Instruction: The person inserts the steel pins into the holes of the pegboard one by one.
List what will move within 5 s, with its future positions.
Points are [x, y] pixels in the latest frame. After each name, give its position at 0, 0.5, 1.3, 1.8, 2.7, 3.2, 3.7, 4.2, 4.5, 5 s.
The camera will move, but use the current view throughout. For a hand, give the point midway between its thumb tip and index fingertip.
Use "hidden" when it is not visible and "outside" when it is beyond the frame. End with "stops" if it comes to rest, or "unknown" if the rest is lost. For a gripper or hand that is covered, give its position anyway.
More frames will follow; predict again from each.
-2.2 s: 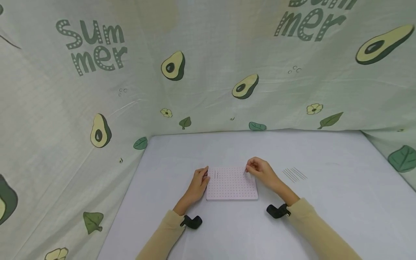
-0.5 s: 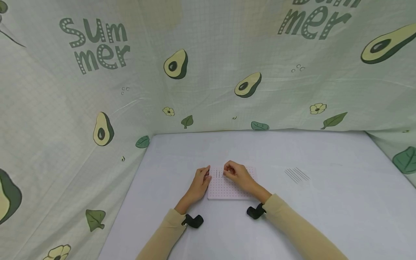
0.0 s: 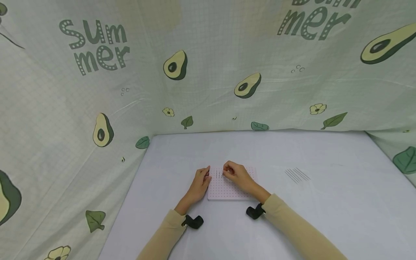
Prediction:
right hand: [225, 174] [223, 175] [223, 176] [231, 174] [267, 168] [280, 168] [290, 169] [295, 173] [296, 176] [296, 177]

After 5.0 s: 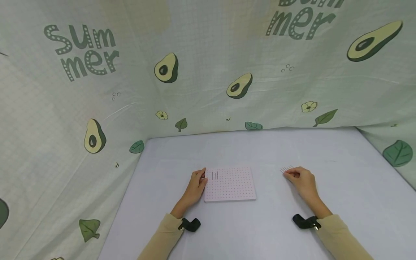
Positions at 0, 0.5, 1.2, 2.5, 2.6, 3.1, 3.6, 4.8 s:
thin steel pin: hidden [286, 175] [285, 173] [282, 169] [280, 166] [271, 165] [257, 167] [227, 172]
right hand: [290, 176] [290, 176] [290, 177] [288, 171] [286, 169] [274, 165] [260, 166] [230, 172]

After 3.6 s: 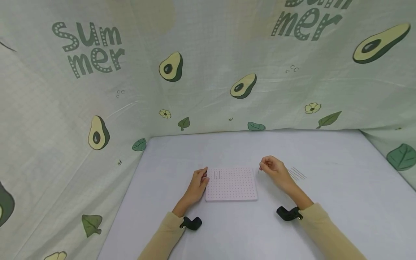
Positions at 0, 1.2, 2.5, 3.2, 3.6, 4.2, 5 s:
thin steel pin: [260, 168] [229, 172] [222, 174] stops
right hand: [263, 166] [232, 172] [224, 174] [222, 176] [225, 175] [238, 173] [260, 167]

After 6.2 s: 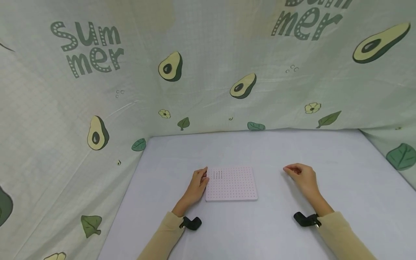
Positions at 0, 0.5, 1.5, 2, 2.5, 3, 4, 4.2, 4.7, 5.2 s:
right hand: [290, 170] [292, 172] [291, 175] stops

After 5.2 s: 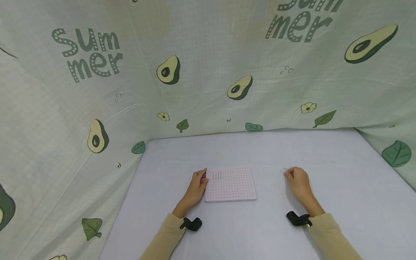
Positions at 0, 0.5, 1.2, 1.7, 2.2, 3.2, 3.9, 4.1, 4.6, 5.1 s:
thin steel pin: [284, 172] [280, 167] [270, 167] [258, 166] [246, 167] [228, 173] [224, 174] stops
right hand: [291, 176] [286, 170] [275, 166] [262, 166] [250, 166] [231, 173] [226, 175] stops

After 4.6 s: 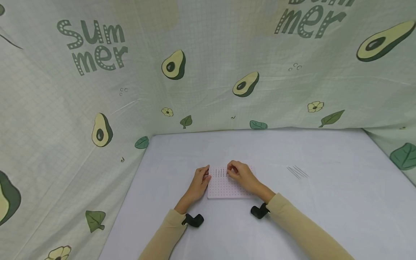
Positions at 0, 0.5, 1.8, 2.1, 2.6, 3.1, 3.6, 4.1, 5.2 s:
right hand: [229, 173] [228, 175] [237, 173] [243, 172] [253, 168] [264, 166] [274, 166] [286, 167] [299, 171]

